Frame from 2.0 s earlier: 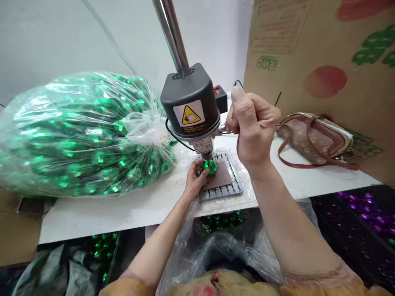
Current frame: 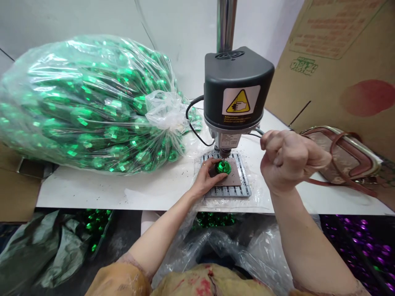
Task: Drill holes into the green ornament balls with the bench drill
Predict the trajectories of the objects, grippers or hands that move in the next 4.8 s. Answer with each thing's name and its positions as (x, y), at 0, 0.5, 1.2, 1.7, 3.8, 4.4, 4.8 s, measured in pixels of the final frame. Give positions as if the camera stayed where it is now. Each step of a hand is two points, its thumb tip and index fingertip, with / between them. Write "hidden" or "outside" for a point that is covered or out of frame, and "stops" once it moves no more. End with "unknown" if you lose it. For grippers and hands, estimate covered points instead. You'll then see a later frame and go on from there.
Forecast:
bench drill feed lever: (262, 134) (262, 133) (266, 126) (267, 125) (267, 118) (271, 122) (272, 122)
green ornament ball: (223, 169) (223, 168) (222, 233) hidden hidden hidden hidden
green ornament ball: hidden hidden hidden hidden (188, 134) (214, 161) (220, 163)
left hand: (227, 174)/(221, 161) (227, 174)/(221, 161) (222, 248)/(229, 239) (218, 260)/(209, 265) (195, 138)/(197, 133) (215, 161)/(209, 154) (223, 169)/(216, 156)
right hand: (283, 135)/(284, 163) (286, 137)/(282, 166) (305, 57)/(299, 102) (311, 60)/(301, 94) (302, 62)/(284, 114) (312, 54)/(286, 112) (320, 50)/(286, 112)

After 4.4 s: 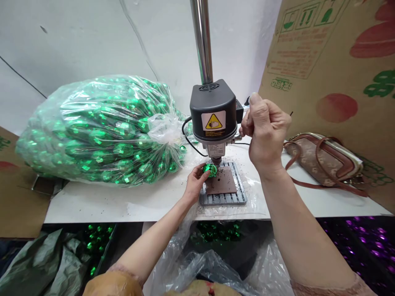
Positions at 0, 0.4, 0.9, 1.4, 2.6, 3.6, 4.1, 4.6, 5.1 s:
bench drill feed lever: (241, 134) (241, 135) (242, 134) (240, 138) (239, 144) (237, 136) (236, 133) (236, 133) (238, 136)
green ornament ball: (210, 170) (216, 172) (217, 174) (219, 176) (220, 176) (221, 230) hidden hidden hidden
left hand: (211, 169)/(206, 163) (219, 177)/(213, 165) (222, 179)/(214, 168) (225, 182)/(217, 169) (225, 183)/(218, 169) (223, 215)/(223, 204) unknown
right hand: (253, 91)/(252, 126) (255, 90)/(252, 126) (260, 89)/(253, 125) (259, 105)/(255, 140) (254, 152)/(260, 168) (254, 100)/(256, 133) (255, 101)/(252, 134) (255, 101)/(254, 135) (256, 101)/(258, 133)

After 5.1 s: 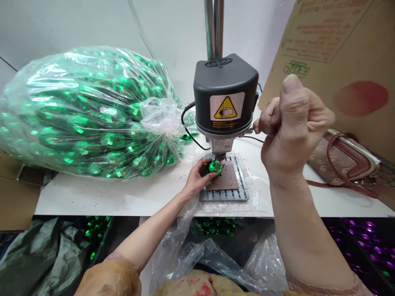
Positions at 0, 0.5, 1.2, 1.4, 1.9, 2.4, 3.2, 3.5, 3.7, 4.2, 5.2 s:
green ornament ball: (215, 168) (219, 170) (221, 171) (221, 171) (221, 171) (221, 173) hidden hidden hidden hidden hidden
green ornament ball: hidden hidden hidden hidden hidden hidden hidden (193, 137) (192, 147) (214, 169) (221, 171)
left hand: (217, 172)/(211, 161) (223, 177)/(216, 164) stops
right hand: (289, 80)/(281, 126) (292, 77)/(280, 126) (285, 121)/(277, 158) (280, 128)/(277, 162) (272, 146)/(276, 170) (282, 93)/(277, 136) (292, 89)/(281, 136) (291, 92)/(278, 134) (293, 92)/(277, 134) (294, 94)/(277, 135) (290, 115)/(277, 153)

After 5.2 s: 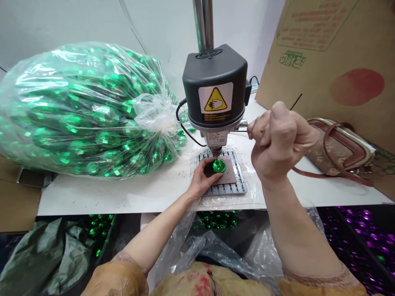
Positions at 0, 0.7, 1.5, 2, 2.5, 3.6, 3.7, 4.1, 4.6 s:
bench drill feed lever: (246, 128) (247, 130) (246, 120) (244, 119) (246, 120) (250, 122) (249, 121) (248, 128) (248, 129)
green ornament ball: (218, 166) (219, 167) (225, 212) hidden hidden hidden hidden hidden hidden
green ornament ball: hidden hidden hidden hidden (193, 137) (217, 167) stops
left hand: (223, 173)/(215, 160) (223, 173)/(215, 160) (232, 227)/(228, 204) unknown
right hand: (279, 104)/(269, 144) (264, 138)/(267, 162) (273, 66)/(268, 113) (274, 67)/(265, 115) (276, 68)/(271, 115) (279, 66)/(267, 115) (278, 67)/(268, 116) (274, 114)/(267, 148) (266, 130)/(268, 158)

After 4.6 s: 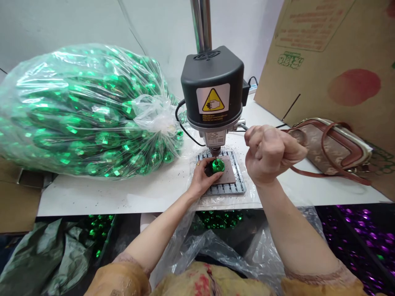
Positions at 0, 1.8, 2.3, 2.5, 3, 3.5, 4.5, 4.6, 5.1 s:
bench drill feed lever: (245, 129) (243, 120) (244, 121) (244, 121) (243, 122) (243, 122) (245, 123) (244, 126) (243, 129)
green ornament ball: hidden hidden hidden hidden (190, 147) (205, 166) (218, 166) stops
right hand: (263, 131)/(265, 158) (268, 71)/(263, 116) (272, 69)/(263, 116) (271, 71)/(263, 116) (272, 71)/(263, 116) (274, 70)/(268, 115) (273, 81)/(265, 122) (273, 90)/(265, 131) (266, 125)/(266, 155)

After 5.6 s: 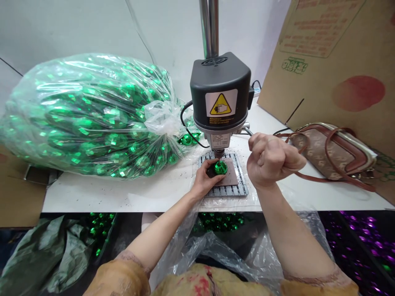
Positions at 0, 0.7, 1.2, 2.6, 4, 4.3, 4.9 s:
bench drill feed lever: (249, 132) (249, 123) (249, 132) (248, 122) (253, 123) (253, 123) (249, 130)
green ornament ball: hidden hidden hidden (187, 139) (216, 165) (219, 168) (220, 168)
left hand: (226, 175)/(218, 160) (226, 175)/(218, 161) (226, 175)/(218, 161) (189, 145)/(193, 141) (218, 166)/(212, 159) (226, 172)/(218, 161) (226, 173)/(219, 161)
right hand: (267, 137)/(270, 161) (271, 60)/(274, 109) (270, 136)/(270, 161) (274, 68)/(268, 110) (281, 62)/(270, 110) (287, 62)/(271, 111) (274, 117)/(269, 150)

